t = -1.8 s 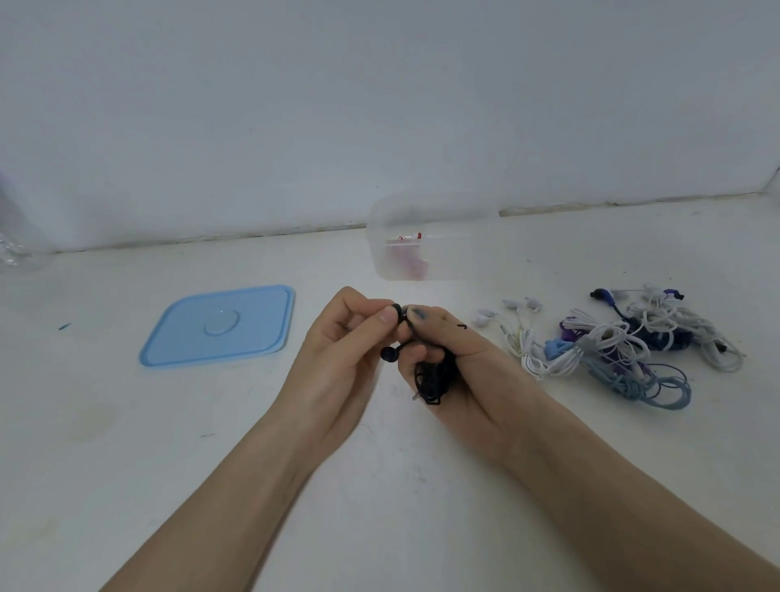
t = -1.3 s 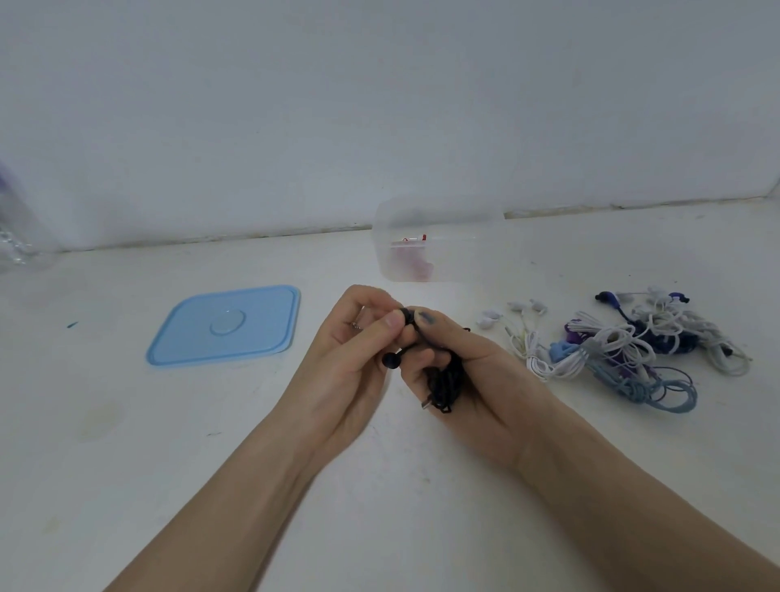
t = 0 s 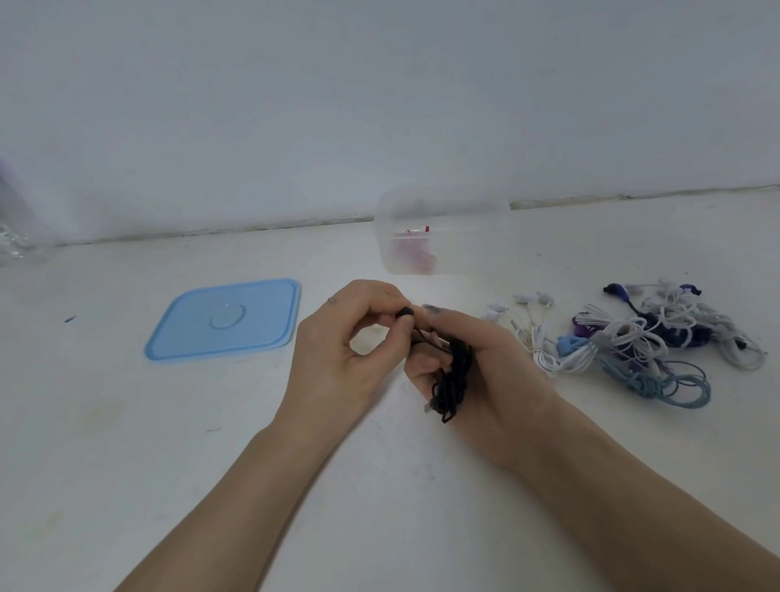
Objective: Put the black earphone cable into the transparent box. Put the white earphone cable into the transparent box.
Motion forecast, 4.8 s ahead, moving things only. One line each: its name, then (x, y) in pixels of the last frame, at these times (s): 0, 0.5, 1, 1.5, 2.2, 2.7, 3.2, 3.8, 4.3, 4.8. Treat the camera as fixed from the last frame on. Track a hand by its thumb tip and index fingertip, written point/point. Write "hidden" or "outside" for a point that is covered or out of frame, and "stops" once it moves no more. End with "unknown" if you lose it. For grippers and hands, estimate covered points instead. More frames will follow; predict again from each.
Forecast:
black earphone cable: (450, 383) (441, 388) (443, 345) (448, 196) (430, 229) (443, 238) stops
white earphone cable with greenish tie: (524, 336) (524, 336) (524, 336) (524, 336) (524, 336) (524, 336) (533, 350) (444, 336) (458, 372) (465, 383)
left hand: (402, 321)/(406, 313) (396, 330)/(385, 337) (382, 291)/(388, 304) (390, 183)/(393, 194) (376, 192)/(377, 193) (384, 274)/(376, 273) (405, 336)/(404, 322) (353, 354)/(356, 338) (365, 374)/(368, 363) (309, 338)/(340, 338)
right hand: (414, 314)/(398, 306) (400, 324)/(401, 324) (425, 264)/(387, 304) (430, 170)/(430, 166) (414, 195)/(415, 209) (483, 304)/(497, 294) (505, 315)/(501, 301) (415, 296)/(408, 286) (401, 320)/(407, 316) (401, 311)/(405, 317)

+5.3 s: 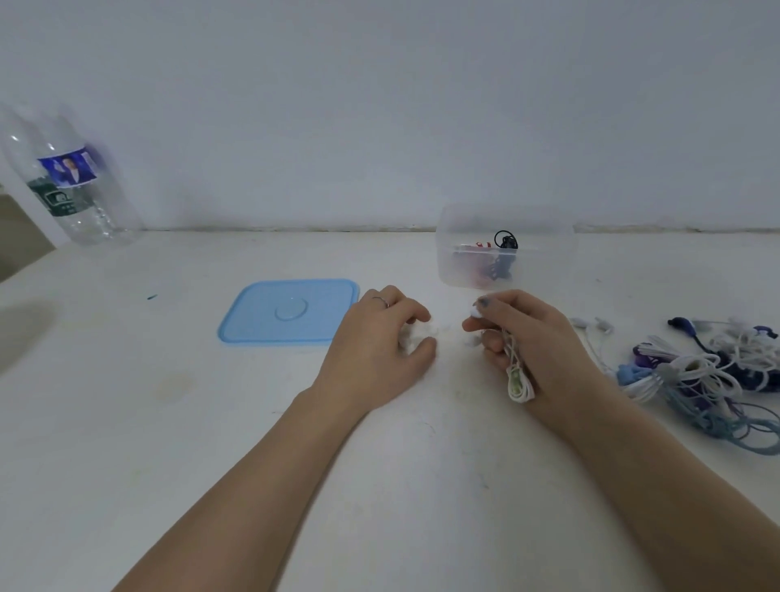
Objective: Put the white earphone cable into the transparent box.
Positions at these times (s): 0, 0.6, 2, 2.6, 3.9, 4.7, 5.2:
white earphone cable with greenish tie: (517, 376) (515, 374) (505, 384) (526, 384) (521, 379) (496, 372) (496, 366)
small white ear tip: hidden hidden (452, 325) (460, 329) (468, 310) hidden hidden
left hand: (433, 337)/(432, 317) (432, 327)/(437, 327) (442, 334)/(455, 324) (452, 333)/(462, 323) (449, 327)/(456, 324) (450, 315)/(448, 306) (442, 329)/(446, 323)
right hand: (479, 304)/(477, 311) (481, 305)/(468, 312) (466, 315)/(463, 326) (472, 317)/(469, 325) (473, 307)/(469, 309) (456, 313)/(454, 307) (467, 306)/(461, 295)

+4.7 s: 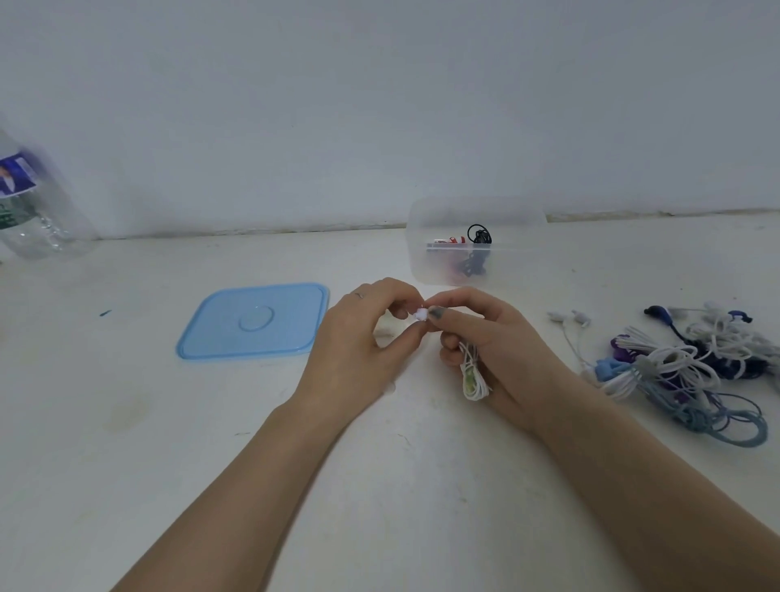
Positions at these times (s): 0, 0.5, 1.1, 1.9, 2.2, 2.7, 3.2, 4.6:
small white ear tip: hidden hidden hidden (414, 309) (421, 312) (420, 321) (418, 313) (426, 325)
left hand: (421, 318)/(419, 309) (415, 332)/(420, 325) (406, 309)/(417, 314) (412, 315)/(413, 308) (421, 318)/(415, 320) (416, 331)/(421, 318) (416, 321)/(415, 315) (425, 334)/(425, 325)
right hand: (427, 316)/(425, 310) (440, 308)/(431, 297) (438, 311)/(430, 301) (437, 310)/(427, 298) (442, 308)/(436, 301) (442, 309)/(432, 299) (437, 315)/(426, 298) (437, 320)/(430, 317)

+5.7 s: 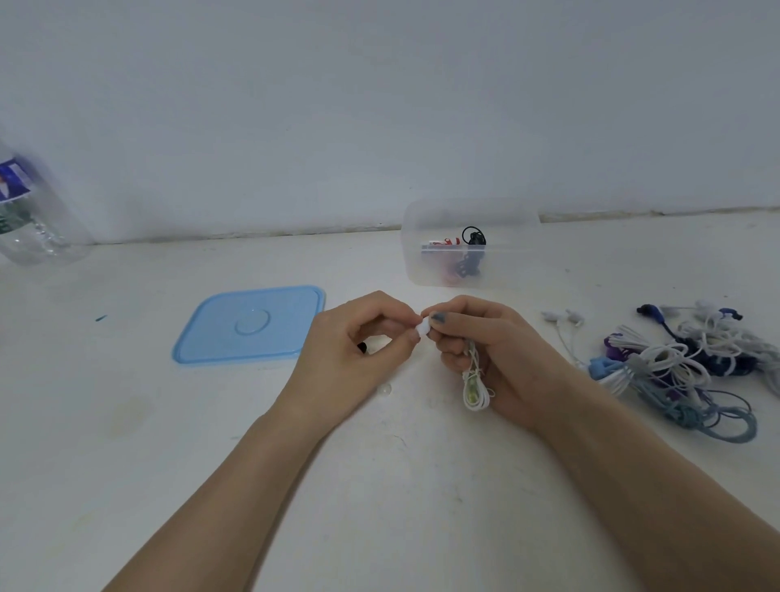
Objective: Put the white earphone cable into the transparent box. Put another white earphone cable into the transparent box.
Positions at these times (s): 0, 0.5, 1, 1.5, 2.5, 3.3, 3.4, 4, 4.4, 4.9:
white earphone cable with greenish tie: (473, 386) (473, 383) (471, 381) (457, 221) hidden hidden hidden hidden hidden hidden
white earphone cable with grey strap: (636, 365) (636, 365) (636, 365) (636, 365) (636, 365) (509, 367) (486, 365) (442, 389) (451, 361) (425, 360)
light blue earphone cable: (691, 415) (691, 415) (691, 415) (691, 415) (691, 415) (574, 451) (557, 448) (517, 449) (526, 437) (526, 437)
left hand: (413, 335)/(417, 326) (401, 322)/(417, 321) (416, 320)/(418, 322) (423, 182)/(428, 183) (464, 286)/(470, 270) (473, 323)/(466, 286) (463, 334)/(471, 312) (412, 311)/(421, 329) (446, 311)/(448, 322) (391, 292)/(413, 312)
right hand: (430, 325)/(423, 322) (431, 320)/(422, 322) (432, 321)/(423, 320) (439, 185)/(438, 184) (534, 303)/(536, 300) (503, 287)/(502, 276) (494, 287)/(488, 276) (445, 317)/(443, 318) (449, 297)/(440, 296) (441, 275)/(427, 285)

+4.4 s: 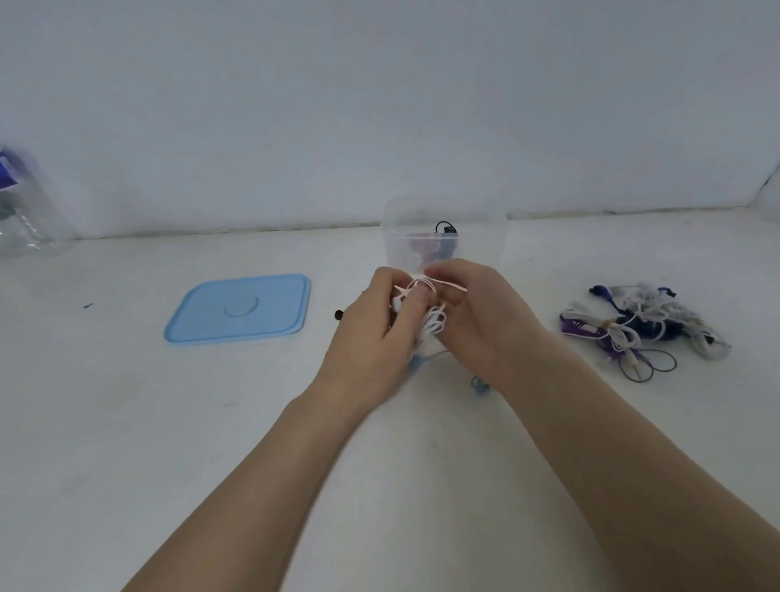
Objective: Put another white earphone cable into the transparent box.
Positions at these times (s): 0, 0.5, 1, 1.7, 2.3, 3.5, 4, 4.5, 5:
white earphone cable with grey strap: (424, 319) (401, 315) (370, 300) (407, 347) (426, 356) (410, 368) (406, 368) (403, 358) (404, 355)
light blue earphone cable: (480, 385) (480, 385) (510, 352) (520, 316) stops
small white ear tip: hidden hidden hidden hidden hidden (374, 320) (380, 318) (391, 312) (394, 309)
left hand: (420, 282)/(422, 295) (372, 269)/(392, 286) (346, 260)/(364, 263) (388, 298)/(397, 283) (336, 291)/(361, 278) (367, 324)/(370, 320) (373, 328)/(375, 316) (384, 317)/(392, 306) (390, 320)/(393, 306)
right hand: (424, 274)/(416, 274) (416, 252)/(404, 262) (469, 302)/(471, 313) (385, 273)/(373, 299) (409, 296)/(408, 291) (399, 305)/(397, 308) (396, 309)/(396, 312) (400, 308)/(398, 308) (402, 307)/(406, 307)

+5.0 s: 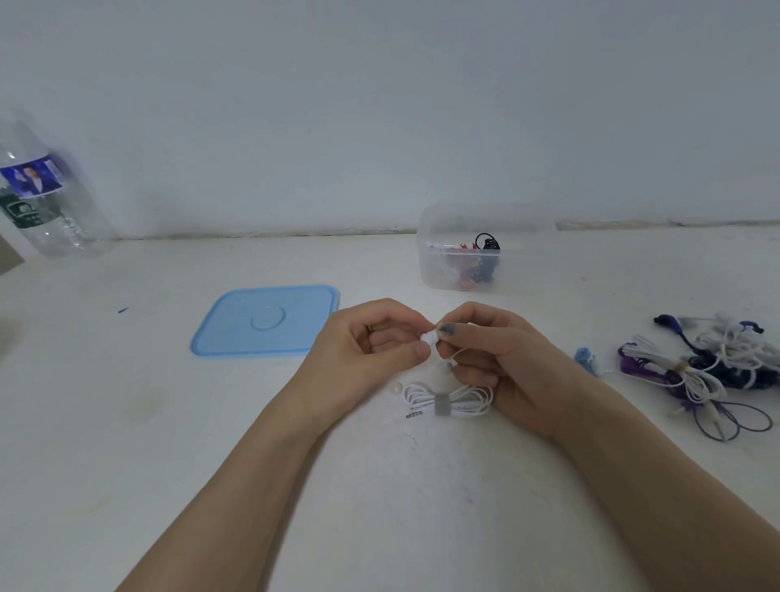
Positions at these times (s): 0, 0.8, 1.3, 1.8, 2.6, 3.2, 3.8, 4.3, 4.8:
small white ear tip: (429, 338) (435, 320) hidden hidden hidden hidden hidden hidden hidden
left hand: (425, 350)/(428, 334) (415, 343)/(429, 320) (417, 321)/(408, 312) (364, 309)/(380, 305) (385, 345)/(393, 341) (391, 345)/(398, 334) (389, 348)/(401, 335) (400, 336)/(406, 342) (408, 343)/(407, 334)
right hand: (439, 335)/(443, 336) (445, 322)/(442, 325) (440, 324)/(430, 305) (428, 331)/(414, 319) (434, 329)/(420, 315) (437, 334)/(423, 323) stops

